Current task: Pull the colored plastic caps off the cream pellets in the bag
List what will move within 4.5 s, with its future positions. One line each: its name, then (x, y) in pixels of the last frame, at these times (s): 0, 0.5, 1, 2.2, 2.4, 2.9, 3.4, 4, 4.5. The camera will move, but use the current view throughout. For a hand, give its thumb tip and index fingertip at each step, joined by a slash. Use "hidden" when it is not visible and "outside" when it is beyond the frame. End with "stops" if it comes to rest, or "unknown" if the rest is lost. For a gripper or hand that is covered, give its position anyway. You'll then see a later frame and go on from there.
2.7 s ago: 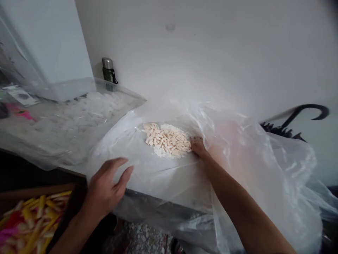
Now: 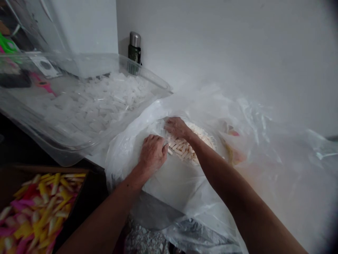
pile of cream pellets: (185, 148) (186, 149) (189, 154) (188, 153) (188, 153) (189, 153) (189, 154) stops

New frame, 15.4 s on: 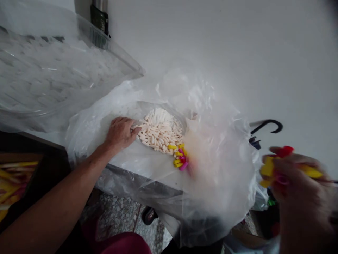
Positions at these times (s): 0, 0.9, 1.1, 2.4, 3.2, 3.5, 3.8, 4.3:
handful of colored plastic caps: (285, 171) (181, 153) stops
yellow plastic cap: hidden hidden (194, 138) (154, 133) (148, 124) (152, 124) (154, 123) (147, 122)
left hand: (139, 128)/(136, 126) (121, 117)/(123, 111) (127, 122)/(128, 117) (130, 111)/(127, 112) (140, 113)/(138, 125) (140, 113)/(136, 123) stops
right hand: (276, 161)/(283, 164) (184, 146)/(181, 141) (186, 138)/(185, 134) (150, 134)/(148, 131) (141, 123)/(140, 116) (150, 125)/(149, 123) (150, 124)/(151, 125) (149, 124)/(152, 121)

